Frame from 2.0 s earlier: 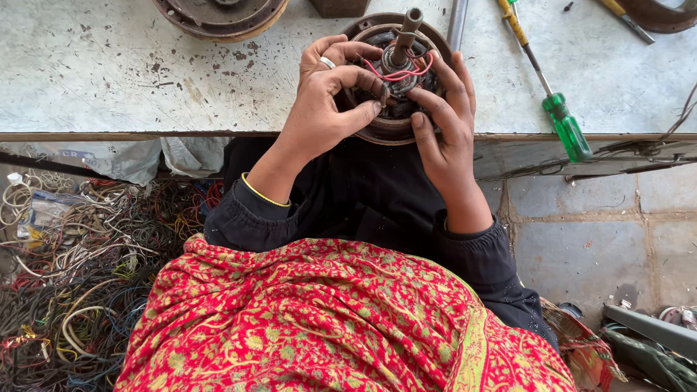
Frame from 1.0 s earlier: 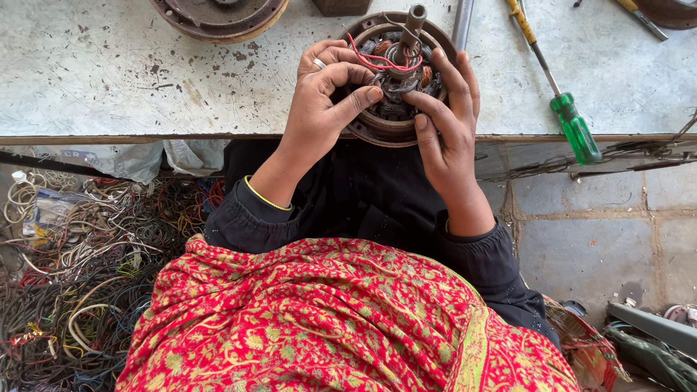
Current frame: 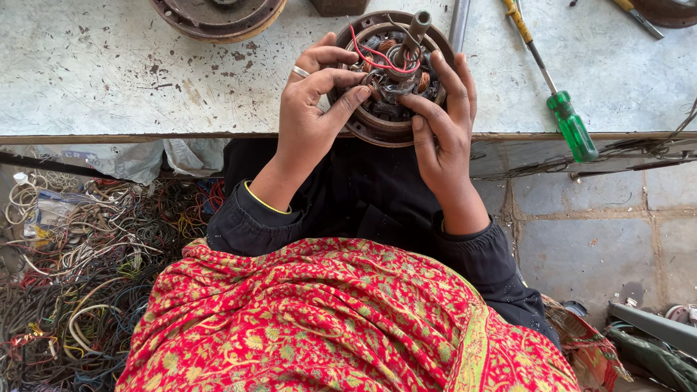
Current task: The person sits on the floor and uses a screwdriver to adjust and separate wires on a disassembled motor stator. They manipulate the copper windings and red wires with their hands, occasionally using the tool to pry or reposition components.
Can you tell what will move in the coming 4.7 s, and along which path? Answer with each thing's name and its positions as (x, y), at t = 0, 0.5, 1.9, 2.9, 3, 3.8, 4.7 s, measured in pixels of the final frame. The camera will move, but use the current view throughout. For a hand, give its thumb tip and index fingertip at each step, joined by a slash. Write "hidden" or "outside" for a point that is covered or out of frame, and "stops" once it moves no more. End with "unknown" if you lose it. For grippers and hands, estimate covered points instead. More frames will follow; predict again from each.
left hand: (369, 93)/(364, 81) (366, 85)/(363, 90) (383, 94)/(373, 76) (376, 100)/(366, 97) (381, 105)/(366, 88) (377, 107)/(365, 95) (404, 128)/(370, 105)
right hand: (417, 112)/(401, 103) (368, 150)/(398, 101) (367, 153)/(399, 100) (371, 161)/(397, 103) (371, 160)/(396, 102) (368, 158)/(398, 105) (367, 157)/(400, 106)

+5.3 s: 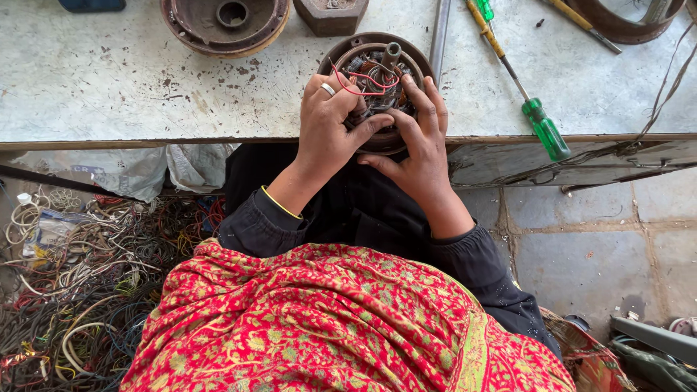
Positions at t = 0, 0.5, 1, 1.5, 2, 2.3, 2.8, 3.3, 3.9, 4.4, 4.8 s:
round motor stator with shaft and red wires: (375, 93) (373, 92) (379, 106) (370, 106) (371, 99) (373, 100) (373, 100) (374, 97) (378, 97) (388, 93) (388, 93)
left hand: (387, 121)/(357, 118) (352, 131)/(310, 150) (314, 171)/(324, 173) (340, 211)/(341, 200) (351, 131)/(348, 116) (342, 120)/(341, 114) (336, 124)/(335, 117) (279, 105)/(280, 98) (307, 165)/(300, 156) (344, 168)/(347, 153) (344, 154)/(351, 148)
right hand: (357, 159)/(387, 111) (362, 155)/(390, 106) (362, 159)/(390, 111) (356, 164)/(384, 116) (358, 159)/(387, 112) (356, 162)/(383, 113) (354, 161)/(384, 113) (358, 164)/(386, 116) (363, 162)/(392, 115) (471, 89)/(471, 64) outside

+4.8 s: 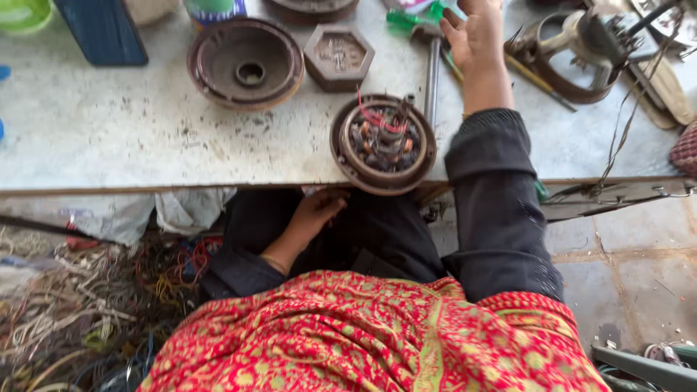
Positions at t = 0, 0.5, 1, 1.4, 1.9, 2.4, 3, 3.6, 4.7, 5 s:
round motor stator with shaft and red wires: (382, 144) (382, 144) (382, 144) (382, 144) (382, 144) (382, 144) (382, 144) (398, 154) (386, 160) (384, 163)
dark brown leather wallet: hidden outside outside (161, 164) (29, 100) (44, 101) stops
left hand: (343, 200)/(348, 195) (345, 197)/(349, 196) (340, 198)/(347, 197) (342, 201)/(350, 202) (347, 205)/(353, 204) (345, 211)/(349, 205) (391, 170)/(387, 154) (401, 171)/(404, 158) (409, 212)/(380, 179) (410, 211)/(379, 181)
right hand: outside outside outside (200, 187)/(153, 137) (48, 144)/outside (265, 272)/(241, 240) (415, 210)/(425, 182) (412, 211)/(423, 181) (400, 214)/(416, 175) (401, 213)/(414, 176)

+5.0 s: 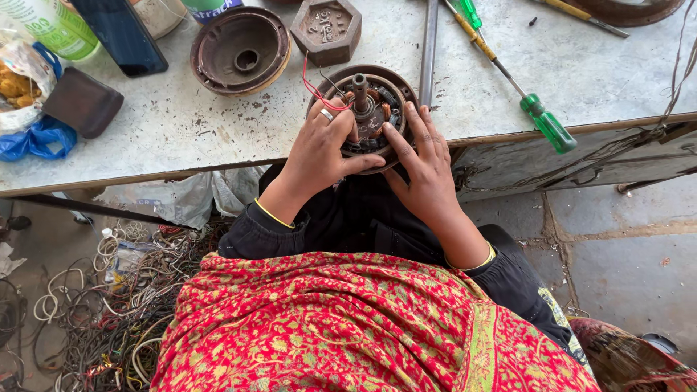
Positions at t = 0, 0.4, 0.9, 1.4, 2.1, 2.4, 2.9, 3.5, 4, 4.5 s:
left hand: (382, 163)/(347, 135) (370, 152)/(351, 137) (354, 132)/(353, 121) (350, 130)/(345, 125) (372, 155)/(355, 131) (375, 162)/(345, 132) (358, 148)/(326, 164) (354, 155)/(320, 111) (324, 129)/(315, 126) (307, 140)/(298, 147)
right hand: (386, 167)/(386, 125) (385, 168)/(388, 124) (401, 166)/(388, 122) (398, 164)/(390, 119) (359, 171)/(372, 117) (364, 165)/(370, 121) stops

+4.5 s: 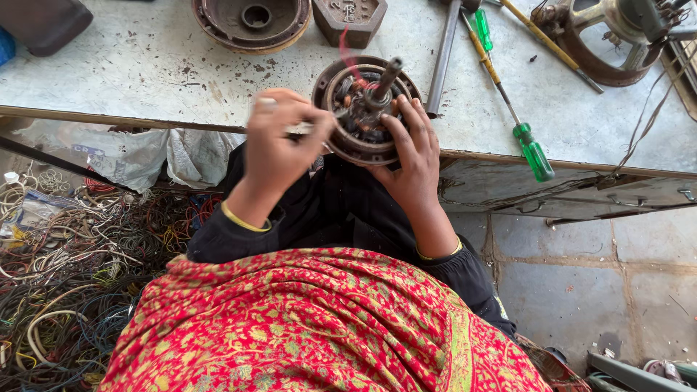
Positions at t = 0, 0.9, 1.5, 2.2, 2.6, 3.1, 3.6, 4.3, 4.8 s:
small black wire sleeve piece: (339, 113) (244, 130) hidden hidden hidden hidden hidden hidden hidden
left hand: (330, 115)/(318, 120) (245, 141)/(245, 125) (253, 160)/(262, 154) (298, 140)/(280, 110) (362, 109)/(352, 84) (357, 94)/(346, 96) (356, 102)/(352, 88) (355, 91)/(346, 81) (362, 112)/(343, 106)
right hand: (365, 156)/(388, 114) (354, 154)/(376, 116) (349, 154)/(377, 116) (356, 151)/(382, 113) stops

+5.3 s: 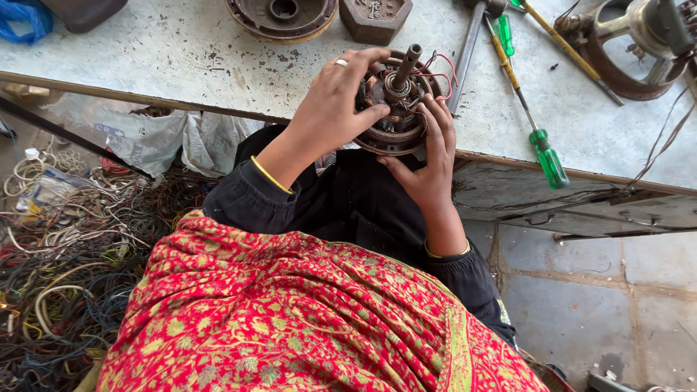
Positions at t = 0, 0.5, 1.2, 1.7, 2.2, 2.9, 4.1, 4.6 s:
left hand: (386, 110)/(385, 53) (388, 105)/(389, 64) (387, 104)/(390, 65) (381, 102)/(390, 65) (382, 101)/(391, 67) (399, 105)/(397, 67) (394, 96)/(399, 75) (398, 96)/(399, 76)
right hand: (378, 155)/(422, 105) (399, 139)/(419, 106) (413, 97)/(417, 97) (417, 90)/(429, 72) (407, 106)/(410, 102) (414, 74)/(422, 74) (413, 106)/(418, 102) (410, 105)/(415, 99)

